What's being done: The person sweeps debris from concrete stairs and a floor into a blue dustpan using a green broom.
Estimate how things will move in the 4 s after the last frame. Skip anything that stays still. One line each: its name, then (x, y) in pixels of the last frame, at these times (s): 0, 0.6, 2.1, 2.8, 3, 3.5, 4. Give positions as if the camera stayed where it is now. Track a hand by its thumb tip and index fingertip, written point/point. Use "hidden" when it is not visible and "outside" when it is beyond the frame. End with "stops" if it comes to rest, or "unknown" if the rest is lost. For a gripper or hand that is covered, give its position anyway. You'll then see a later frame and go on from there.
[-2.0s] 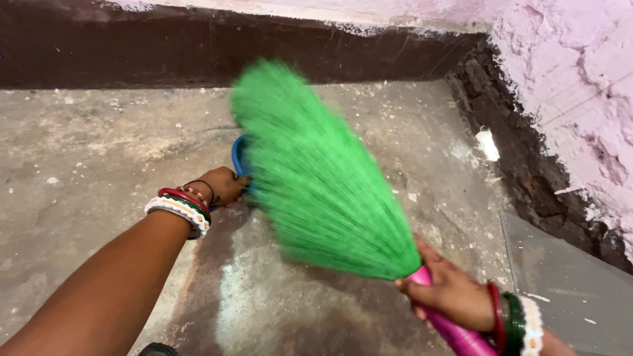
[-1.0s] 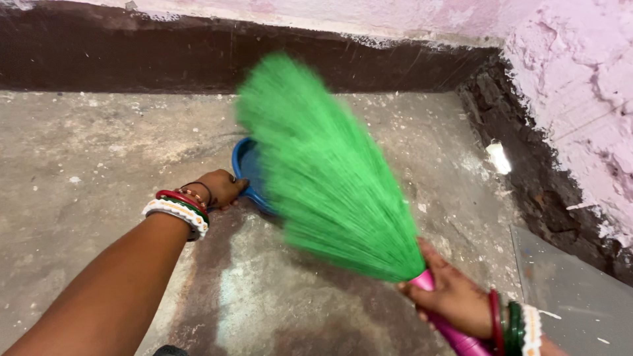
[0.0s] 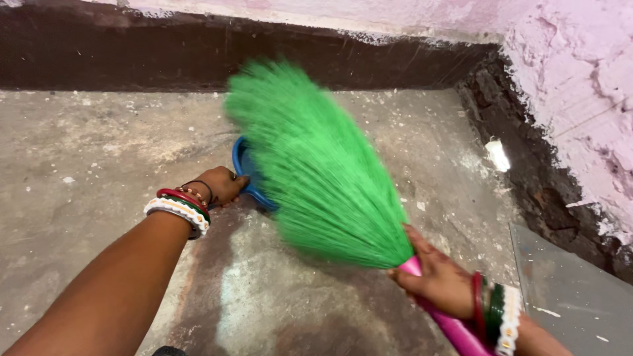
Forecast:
green broom with pink handle: (336, 193) (433, 161) (361, 167) (438, 159) (414, 171) (348, 203) (435, 176)
blue plastic dustpan: (249, 172) (296, 168) (280, 160) (282, 163) (280, 165) (257, 168) (287, 170)
left hand: (248, 178)/(233, 201) (265, 175)/(252, 197) (255, 170)/(244, 191) (252, 173)/(240, 196) (252, 175)/(239, 197) (253, 174)/(239, 198) (257, 176)/(243, 199)
right hand: (386, 278)/(400, 223) (430, 219)/(453, 186) (380, 240)/(390, 197) (446, 223)/(468, 189) (422, 239)/(439, 202) (409, 282)/(405, 230) (441, 247)/(460, 209)

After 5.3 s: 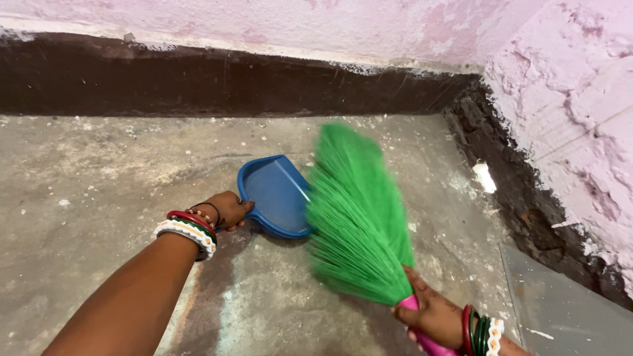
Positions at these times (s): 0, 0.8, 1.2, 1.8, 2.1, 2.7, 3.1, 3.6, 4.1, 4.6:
green broom with pink handle: (366, 232) (404, 223) (338, 258) (425, 178) (336, 202) (256, 209) (311, 206) (189, 275) (196, 183) (99, 285)
blue plastic dustpan: (278, 198) (280, 199) (242, 196) (212, 215) (177, 240) (149, 235) (182, 222) (135, 246) (80, 275) (12, 312)
left hand: (253, 203)/(237, 225) (249, 204)/(235, 227) (242, 204)/(227, 224) (169, 236)/(161, 259) (131, 274)/(122, 302) (129, 245)/(114, 272) (133, 243)/(112, 274) (76, 267)/(67, 286) (14, 332)/(15, 355) (42, 339)/(15, 331)
right hand: (395, 312)/(405, 267) (419, 287)/(444, 252) (401, 336)/(402, 280) (422, 238)/(446, 211) (361, 272)/(368, 230) (348, 291)/(331, 236) (366, 279)/(365, 235) (300, 316)/(283, 268) (263, 251)/(265, 205) (217, 328)/(206, 270)

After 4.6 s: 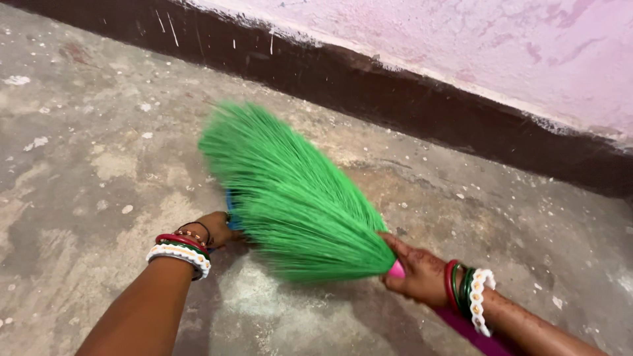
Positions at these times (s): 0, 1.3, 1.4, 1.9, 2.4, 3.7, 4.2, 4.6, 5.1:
green broom with pink handle: (312, 213) (317, 136) (332, 142) (304, 185) (318, 114) (320, 160) (262, 191) (314, 150) (286, 183)
blue plastic dustpan: (233, 210) (255, 195) (258, 195) (243, 203) (261, 196) (255, 195) (230, 216) (254, 196) (237, 203)
left hand: (244, 235)/(226, 223) (236, 226)/(221, 243) (235, 228)/(217, 239) (237, 229)/(221, 234) (239, 230)/(221, 234) (241, 231)/(222, 230) (241, 232)/(225, 226) (241, 230)/(221, 226) (241, 232)/(229, 226)
right hand: (382, 280)/(377, 237) (374, 207)/(375, 152) (380, 210)/(383, 164) (378, 248)/(371, 203) (372, 196)/(382, 141) (376, 228)/(374, 190) (365, 239)/(350, 199) (367, 214)/(369, 176) (363, 245)/(353, 204)

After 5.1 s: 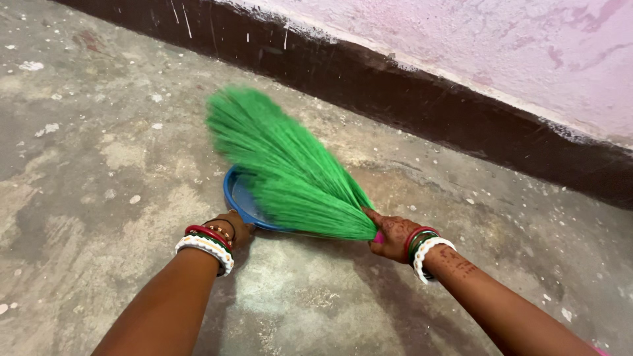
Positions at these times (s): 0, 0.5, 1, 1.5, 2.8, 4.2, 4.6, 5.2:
green broom with pink handle: (299, 180) (326, 140) (312, 179) (337, 136) (352, 156) (331, 194) (322, 166) (346, 177)
blue plastic dustpan: (247, 199) (267, 190) (254, 197) (271, 190) (273, 190) (259, 195) (262, 203) (270, 191)
right hand: (374, 247)/(365, 205) (388, 214)/(391, 175) (379, 247)/(373, 206) (395, 212)/(398, 172) (396, 229)/(405, 190) (393, 263)/(392, 222) (409, 238)/(408, 196) (399, 249)/(404, 209)

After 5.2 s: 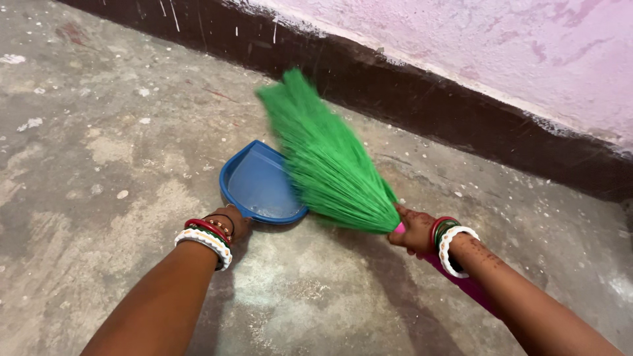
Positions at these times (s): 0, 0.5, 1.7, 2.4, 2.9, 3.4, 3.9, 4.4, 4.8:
green broom with pink handle: (336, 170) (317, 144) (356, 148) (323, 179) (411, 193) (398, 187) (470, 237) (461, 224) (505, 241)
blue plastic dustpan: (261, 185) (259, 191) (275, 185) (259, 189) (325, 195) (320, 195) (380, 208) (368, 207) (406, 211)
left hand: (248, 218)/(228, 216) (244, 229)/(235, 224) (259, 217)/(244, 217) (270, 212)/(251, 205) (297, 221)/(282, 206) (322, 216)/(310, 201) (350, 223)/(338, 206) (360, 224)/(349, 211) (377, 229)/(363, 211)
right hand: (389, 240)/(394, 201) (395, 223)/(396, 179) (391, 217)/(412, 183) (381, 257)/(396, 215) (444, 272)/(458, 236) (460, 293)/(472, 244) (497, 325)/(512, 293) (514, 344)/(524, 296) (527, 334)/(558, 309)

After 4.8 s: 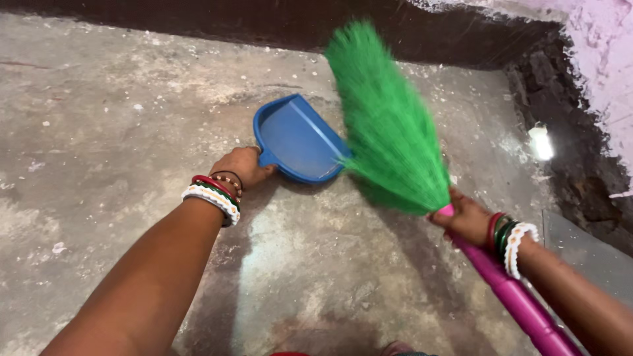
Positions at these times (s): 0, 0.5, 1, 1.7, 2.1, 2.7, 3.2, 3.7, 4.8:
green broom with pink handle: (398, 138) (335, 168) (432, 157) (419, 121) (378, 183) (388, 198) (464, 190) (373, 251) outside
blue plastic dustpan: (300, 139) (265, 160) (309, 142) (309, 155) (293, 179) (285, 179) (289, 211) (241, 260) outside
left hand: (274, 169)/(258, 155) (272, 174)/(261, 165) (280, 172)/(265, 159) (285, 191)/(265, 182) (288, 214)/(267, 205) (284, 222)/(261, 210) (266, 262)/(240, 251) (270, 296)/(243, 289) outside
right hand: (427, 218)/(452, 185) (409, 253)/(422, 206) (452, 224)/(468, 197) (478, 210)/(478, 187) (442, 220)/(439, 200) (445, 280)/(444, 228) (485, 267)/(484, 249) (492, 346)/(457, 283) outside/(347, 346)

